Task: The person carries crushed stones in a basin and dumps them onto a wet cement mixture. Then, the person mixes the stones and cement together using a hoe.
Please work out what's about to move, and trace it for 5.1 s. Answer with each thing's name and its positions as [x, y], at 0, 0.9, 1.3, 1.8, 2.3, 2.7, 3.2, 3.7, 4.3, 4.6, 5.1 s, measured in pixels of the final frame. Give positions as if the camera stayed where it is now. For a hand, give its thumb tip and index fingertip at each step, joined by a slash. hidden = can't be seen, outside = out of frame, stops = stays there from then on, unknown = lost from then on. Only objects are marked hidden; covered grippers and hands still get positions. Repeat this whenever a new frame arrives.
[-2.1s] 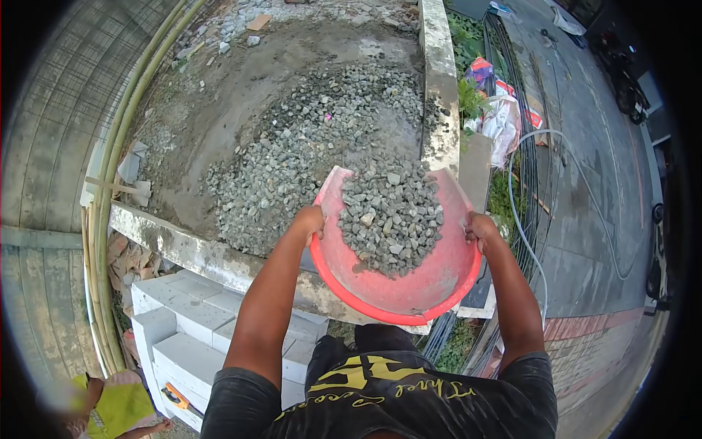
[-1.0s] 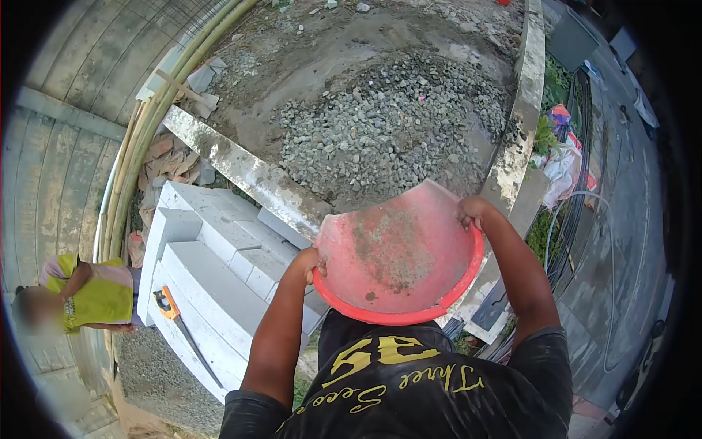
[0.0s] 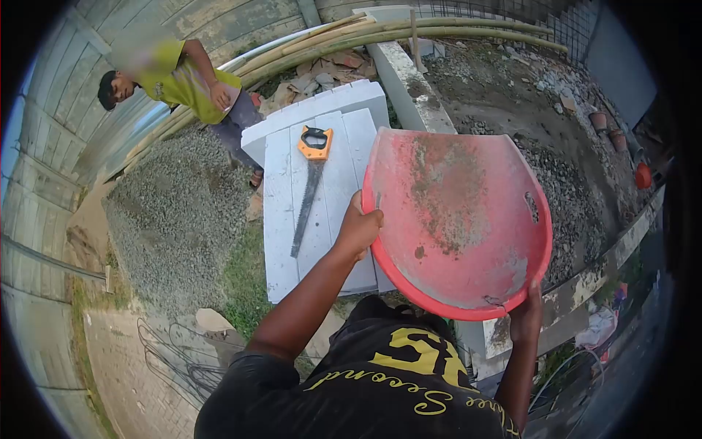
red plastic basin: [456, 222] [365, 198] [372, 196] stops
wooden-handled hoe: hidden [166, 139] [166, 139] [154, 155] [160, 223] [152, 264] [195, 292] [235, 350] [567, 256] [556, 313] [618, 326]
left hand: [380, 216]/[379, 194] [287, 204]/[258, 191] [192, 226]/[176, 227] [126, 173]/[126, 185] [141, 189]/[145, 189] [127, 231]/[124, 244] [165, 271]/[158, 262] unknown
right hand: [538, 280]/[530, 268] [419, 403]/[422, 404] [451, 383]/[452, 381] [448, 364]/[448, 365] [423, 379]/[421, 383] [412, 378]/[410, 383] [439, 374]/[437, 381] [486, 396]/[474, 392] [602, 345]/[586, 332] [600, 299]/[597, 302] [640, 312]/[639, 316]

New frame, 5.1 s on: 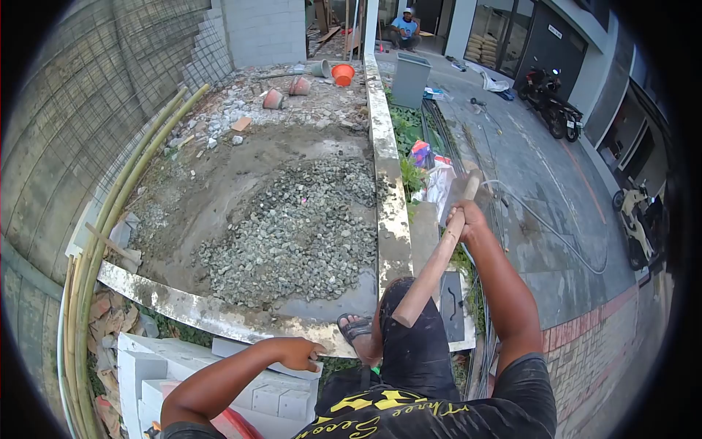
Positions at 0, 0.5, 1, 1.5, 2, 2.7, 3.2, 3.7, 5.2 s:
wooden-handled hoe: [450, 239] [468, 204] [505, 230] [483, 123] [465, 78] [386, 49] [356, 42] [296, 57] [248, 63]
left hand: [317, 368]/[324, 346] [185, 186]/[187, 182] [194, 358]/[197, 354] [287, 102]/[279, 110] [345, 115]/[347, 122] [350, 39]/[348, 45] [368, 46]/[367, 51] [340, 47]/[341, 52] [301, 40]/[301, 47]
right hand: [453, 201]/[456, 204] [451, 207]/[454, 209] [490, 261]/[494, 263] [494, 188]/[494, 198] [471, 93]/[473, 94] [412, 53]/[414, 54] [354, 45]/[355, 47] [307, 51]/[307, 52] [250, 66]/[248, 67]

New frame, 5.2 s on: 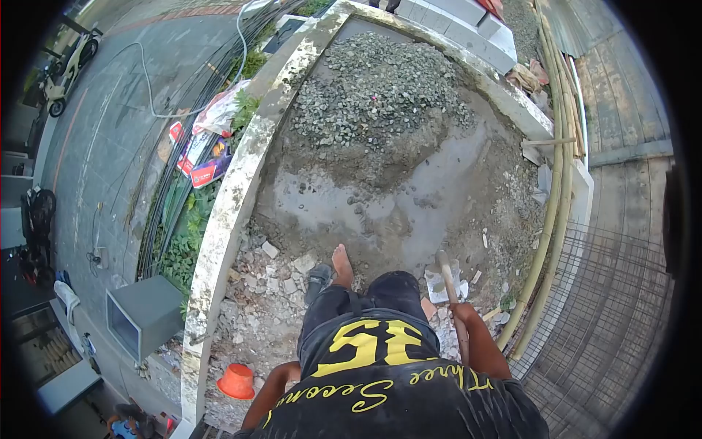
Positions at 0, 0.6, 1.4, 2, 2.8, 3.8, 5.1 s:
wooden-handled hoe: [455, 305] [450, 188] [407, 139] [396, 145] [380, 137] [345, 91] [356, 130]
left hand: [315, 378]/[315, 369] [376, 253]/[373, 241] [429, 198]/[426, 200] [426, 201]/[423, 205] [426, 184]/[425, 189] [384, 141]/[383, 144] [409, 156]/[407, 158]
right hand: [449, 306]/[449, 312] [447, 197]/[448, 193] [405, 148]/[409, 149] [396, 157]/[399, 153] [381, 147]/[383, 142] [344, 101]/[347, 100] [361, 139]/[361, 134]

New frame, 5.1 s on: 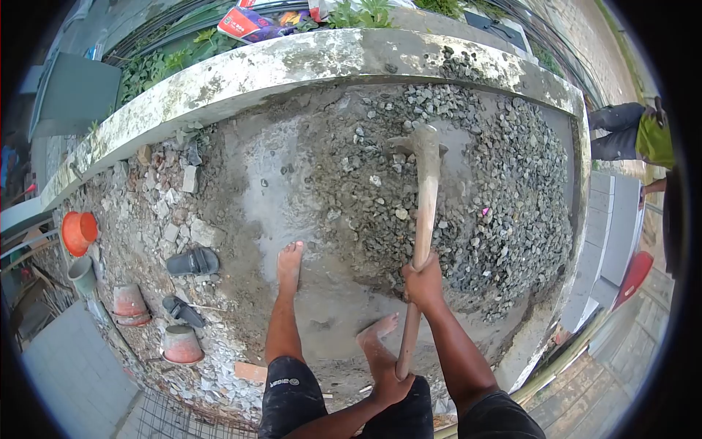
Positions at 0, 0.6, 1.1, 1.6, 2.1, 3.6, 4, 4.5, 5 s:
wooden-handled hoe: [422, 236] [418, 213] [450, 270] [504, 342] [493, 346] [524, 304] [552, 227] [534, 282] [528, 249]
left hand: [411, 356]/[405, 350] [415, 329]/[409, 325] [400, 383]/[394, 373] [419, 428]/[413, 415] [440, 438]/[433, 424] [463, 408]/[455, 397] [517, 305]/[512, 295] [481, 397]/[471, 388] [494, 347]/[486, 338]
right hand: [408, 265]/[418, 257] [406, 225]/[415, 219] [432, 288]/[439, 286] [487, 349]/[490, 349] [477, 331]/[477, 333] [518, 316]/[522, 311] [550, 208]/[547, 209] [525, 286]/[526, 286] [519, 231]/[520, 238]

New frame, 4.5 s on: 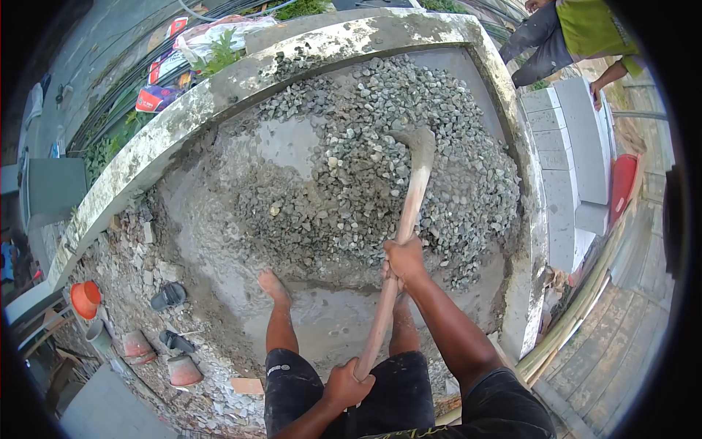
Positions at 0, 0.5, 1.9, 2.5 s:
wooden-handled hoe: [404, 236] [386, 202] [453, 220] [426, 256]
left hand: [373, 375]/[362, 365] [374, 318]/[366, 309] [384, 366]/[378, 352] [385, 398]/[378, 380]
right hand: [389, 244]/[393, 243] [379, 188]/[382, 194] [432, 226]/[438, 226] [403, 269]/[413, 266]

